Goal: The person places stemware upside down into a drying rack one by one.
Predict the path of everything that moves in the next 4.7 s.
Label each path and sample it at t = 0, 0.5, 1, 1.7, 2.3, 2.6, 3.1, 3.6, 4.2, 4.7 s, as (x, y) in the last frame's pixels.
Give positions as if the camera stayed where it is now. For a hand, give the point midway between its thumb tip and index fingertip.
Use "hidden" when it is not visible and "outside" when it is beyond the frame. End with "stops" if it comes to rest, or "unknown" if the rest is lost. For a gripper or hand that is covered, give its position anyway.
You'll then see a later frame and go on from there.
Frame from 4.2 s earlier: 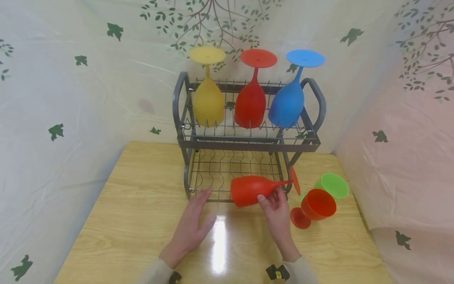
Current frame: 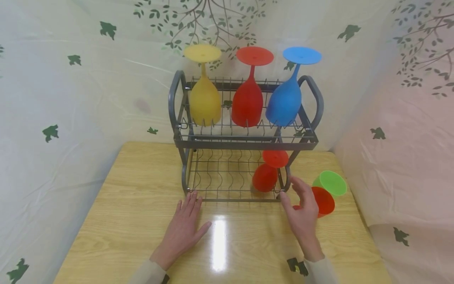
red plastic wine glass: (321, 204) (321, 204) (321, 204) (321, 204) (321, 204) (313, 206) (314, 206) (314, 205) (314, 203) (309, 202)
right hand: (288, 186) (312, 190) (330, 196) (328, 204) (319, 207) (317, 207) (316, 206) (318, 207) (318, 205) (313, 204)

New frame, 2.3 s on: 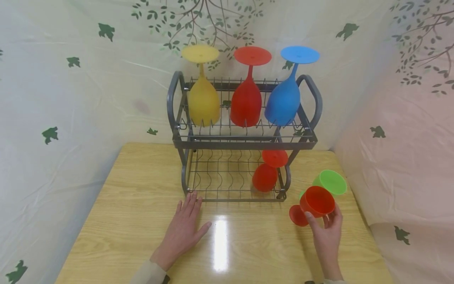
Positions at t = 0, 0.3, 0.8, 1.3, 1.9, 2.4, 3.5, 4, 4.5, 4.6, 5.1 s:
red plastic wine glass: (312, 205) (312, 205) (313, 205) (313, 205) (313, 203) (307, 202) (276, 206) (256, 204) (240, 205) (237, 206) (231, 207)
left hand: (206, 209) (206, 210) (206, 210) (206, 210) (206, 210) (206, 209) (208, 203) (207, 200) stops
right hand: (320, 206) (317, 206) (316, 205) (318, 206) (318, 204) (312, 204) (280, 204) (261, 205) (247, 206) (244, 206) (235, 209)

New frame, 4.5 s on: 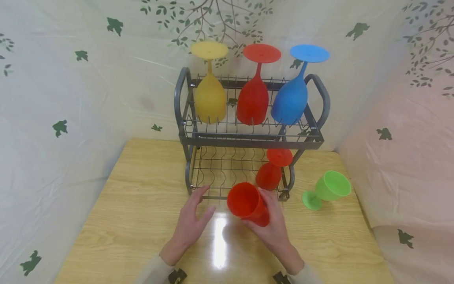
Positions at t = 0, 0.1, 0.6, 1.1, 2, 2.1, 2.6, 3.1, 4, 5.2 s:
red plastic wine glass: (248, 204) (245, 204) (239, 205) (239, 206) (238, 208) (238, 208) (238, 209) (237, 208) (232, 201) (227, 194)
left hand: (213, 195) (212, 195) (212, 195) (215, 196) (223, 203) (224, 203) (225, 204) (224, 203) (211, 198) (204, 192)
right hand: (250, 204) (248, 205) (239, 207) (233, 208) (229, 211) (229, 211) (229, 211) (229, 210) (255, 200) (268, 192)

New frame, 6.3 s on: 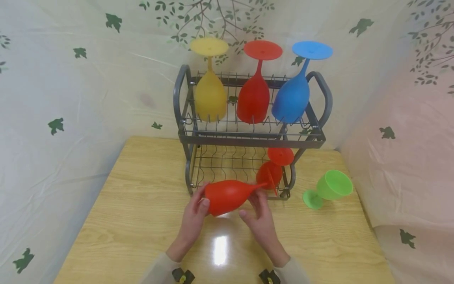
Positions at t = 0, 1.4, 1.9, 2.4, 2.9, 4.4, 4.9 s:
red plastic wine glass: (234, 195) (245, 187) (247, 180) (245, 173) (242, 169) stops
left hand: (210, 190) (212, 197) (215, 201) stops
right hand: (245, 196) (248, 186) (248, 178) (243, 174) (241, 170) (238, 168) (245, 173)

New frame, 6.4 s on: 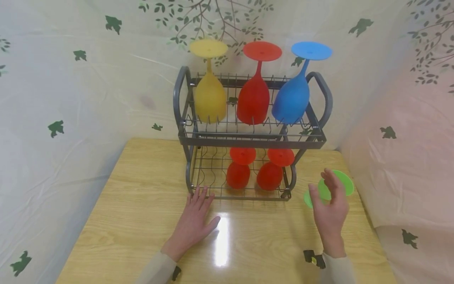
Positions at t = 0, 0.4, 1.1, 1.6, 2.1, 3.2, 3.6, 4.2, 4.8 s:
green plastic wine glass: (326, 189) (326, 189) (326, 189) (326, 189) (331, 188) (334, 188) (339, 187) (340, 187) (330, 189)
right hand: (319, 179) (344, 177) (354, 182) (346, 187) (337, 188) (337, 190) (342, 189) (344, 191) (332, 193)

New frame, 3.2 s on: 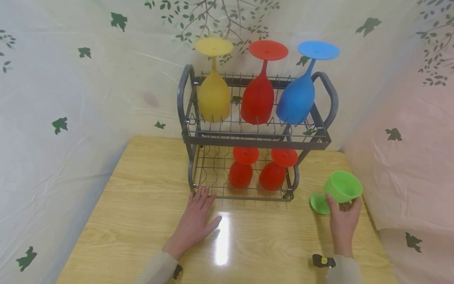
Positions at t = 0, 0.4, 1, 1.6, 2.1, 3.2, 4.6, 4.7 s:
green plastic wine glass: (338, 189) (343, 189) (346, 189) (336, 190) (318, 193) (277, 200) (245, 208) (244, 208)
right hand: (340, 191) (345, 191) (348, 192) (336, 194) (319, 196) (281, 202) (247, 212) (246, 213)

